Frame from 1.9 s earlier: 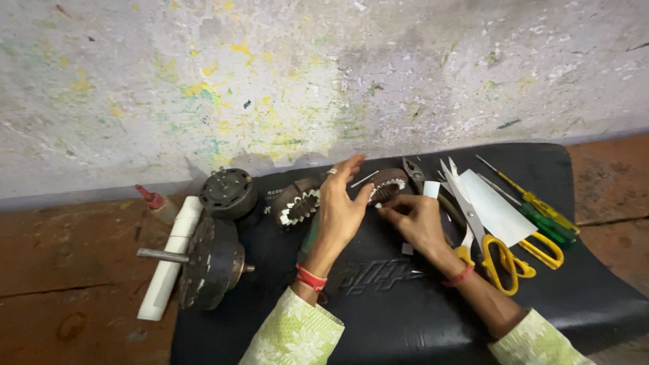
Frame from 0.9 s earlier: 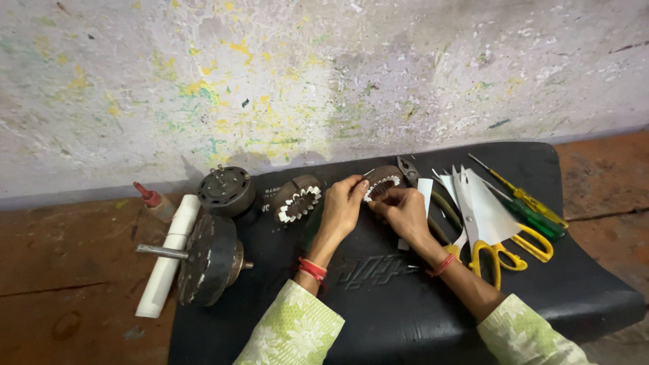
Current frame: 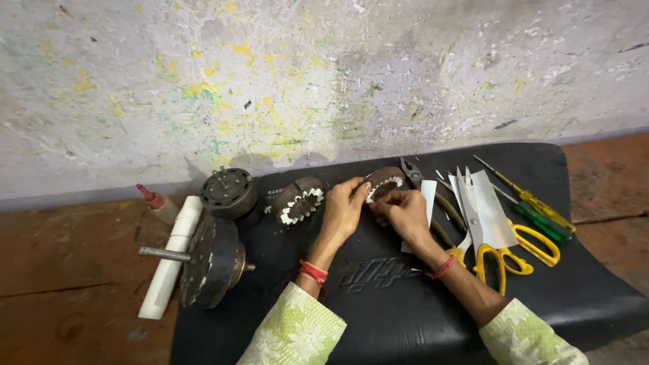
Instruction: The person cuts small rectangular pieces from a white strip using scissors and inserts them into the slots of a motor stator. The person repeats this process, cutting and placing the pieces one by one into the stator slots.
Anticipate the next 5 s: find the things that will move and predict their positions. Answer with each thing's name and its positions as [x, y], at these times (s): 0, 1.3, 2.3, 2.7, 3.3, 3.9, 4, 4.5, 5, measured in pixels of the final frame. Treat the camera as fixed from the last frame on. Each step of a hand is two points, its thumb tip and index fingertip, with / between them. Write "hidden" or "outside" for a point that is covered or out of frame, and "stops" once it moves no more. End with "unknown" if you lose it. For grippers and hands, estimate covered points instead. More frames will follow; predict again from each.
small white paper piece: hidden [327, 262] [388, 187] [384, 195] [383, 196] [382, 197] [381, 198] [380, 199] [387, 195]
left hand: [368, 184]/[367, 180] [365, 184]/[363, 177] [382, 181]/[376, 183] [379, 192]/[379, 194] [378, 193]/[380, 191] [375, 197]/[376, 187] [376, 197]/[376, 185] [375, 194]/[377, 181] [381, 194]/[382, 184]
right hand: [374, 202]/[375, 207] [342, 257]/[343, 244] [396, 197]/[398, 189] [392, 209]/[388, 199] [383, 205]/[389, 187] [383, 206]/[387, 183] [383, 206]/[385, 184] [380, 207]/[384, 187] [389, 199]/[393, 194]

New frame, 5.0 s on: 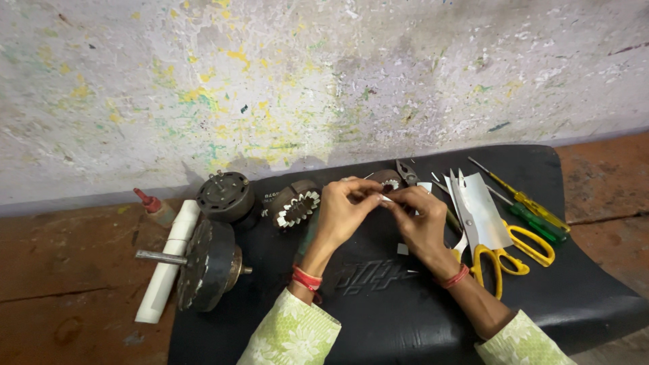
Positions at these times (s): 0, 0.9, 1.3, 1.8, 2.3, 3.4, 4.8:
small white paper piece: [384, 198] [382, 199] [382, 195] [382, 198] [377, 201] [371, 208] [368, 204]
left hand: [378, 197]/[379, 187] [378, 195]/[375, 203] [374, 191]/[380, 197] [378, 196]/[380, 192] [376, 197]/[378, 193] [366, 185]/[364, 176] [365, 186]/[367, 185]
right hand: [386, 202]/[390, 196] [382, 206]/[386, 194] [386, 203]/[390, 189] [388, 200]/[388, 196] [381, 205]/[379, 198] [376, 212]/[377, 212] [374, 206]/[375, 210]

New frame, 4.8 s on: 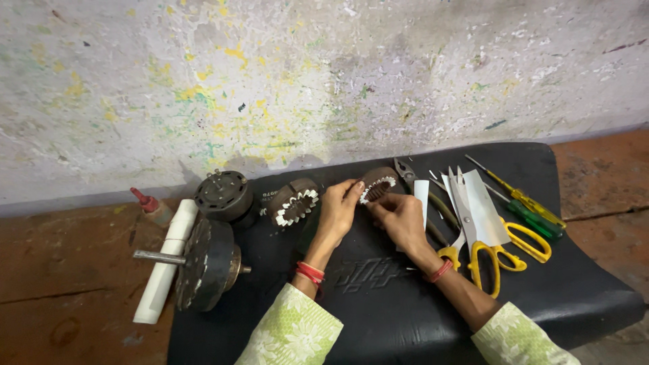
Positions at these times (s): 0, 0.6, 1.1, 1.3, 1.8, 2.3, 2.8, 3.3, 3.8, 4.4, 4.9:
right hand: [370, 203]/[371, 207] [370, 203]/[372, 204] [369, 203]/[372, 205] [367, 205]/[371, 202] [367, 202]/[369, 206] [364, 212]/[369, 205] [364, 211]/[369, 203] [364, 207]/[370, 200] [365, 208]/[372, 198] [366, 205]/[374, 200] [384, 200]/[387, 197]

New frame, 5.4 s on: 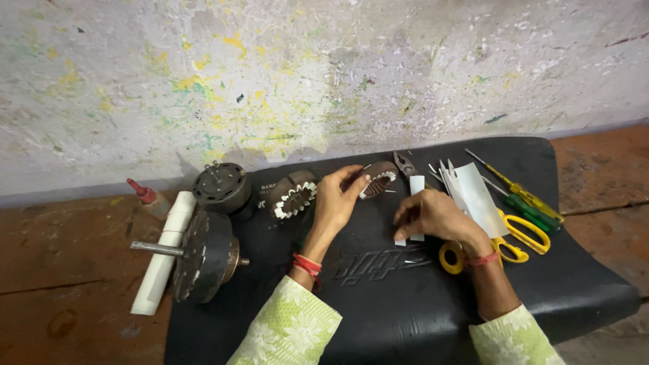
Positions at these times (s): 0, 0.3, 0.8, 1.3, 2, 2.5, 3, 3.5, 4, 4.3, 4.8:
small white paper piece: [401, 240] [399, 238] [390, 207] [396, 196] [386, 191] [388, 193] [388, 192] [385, 192] [375, 195] [368, 198] [365, 197]
left hand: [366, 178]/[360, 170] [365, 174]/[359, 170] [367, 176]/[362, 163] [395, 212]/[393, 187] [384, 197]/[383, 183] [385, 195]/[383, 191] [383, 192]/[382, 186] [382, 193]/[381, 185] [364, 171]/[352, 147] [366, 177]/[360, 166] [366, 176]/[366, 176]
right hand: [401, 239]/[400, 222] [404, 251]/[398, 231] [396, 205]/[394, 201] [404, 193]/[404, 187] [388, 201]/[387, 182] [391, 198]/[389, 188] [390, 200]/[390, 186] [388, 199]/[388, 186] [379, 200]/[381, 196] [373, 202]/[377, 199] [372, 201]/[377, 199]

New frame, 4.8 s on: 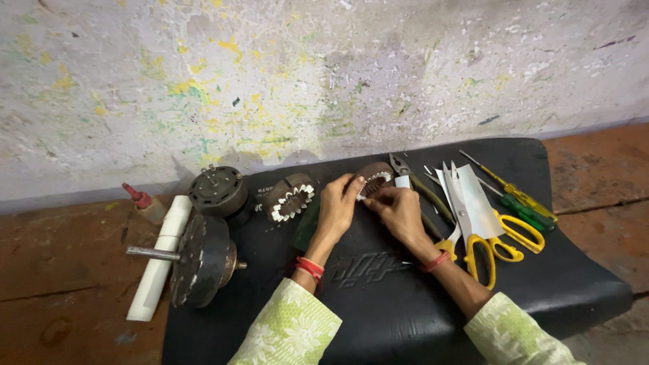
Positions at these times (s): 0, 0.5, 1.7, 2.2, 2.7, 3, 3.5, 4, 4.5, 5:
long white paper strip: [403, 182] [403, 182] [403, 182] [403, 182] [403, 182] [403, 182] [403, 182] [403, 182] [403, 182] [406, 206]
right hand: [368, 202]/[373, 200] [367, 199]/[371, 196] [363, 206]/[368, 199] [364, 205]/[365, 196] [364, 204]/[368, 197] [364, 203]/[368, 197] [364, 204]/[371, 197] [365, 202]/[372, 196] [365, 202]/[372, 196] [404, 186]/[418, 178]

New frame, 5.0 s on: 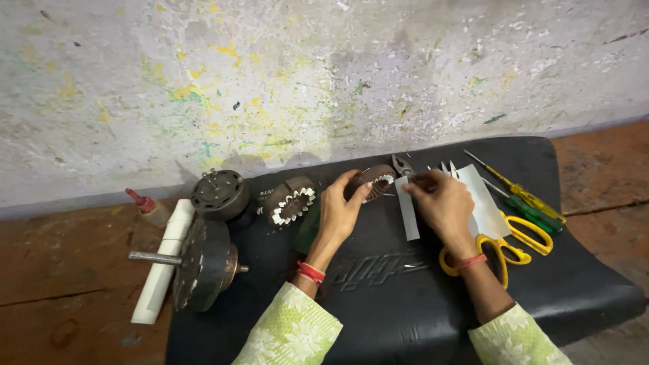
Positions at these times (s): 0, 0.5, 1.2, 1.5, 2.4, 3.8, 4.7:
long white paper strip: [408, 208] [417, 193] [401, 175] [403, 174] [400, 167] stops
left hand: [369, 184]/[358, 172] [364, 180]/[355, 165] [379, 190]/[372, 184] [357, 179]/[359, 173] [367, 182]/[367, 177] [361, 180]/[360, 171] [362, 179]/[364, 177]
right hand: [407, 187]/[421, 179] [412, 185]/[423, 177] [421, 170]/[421, 165] [425, 169]/[423, 162] [458, 155]/[431, 155] [452, 237]/[475, 230] [480, 238]/[486, 232]

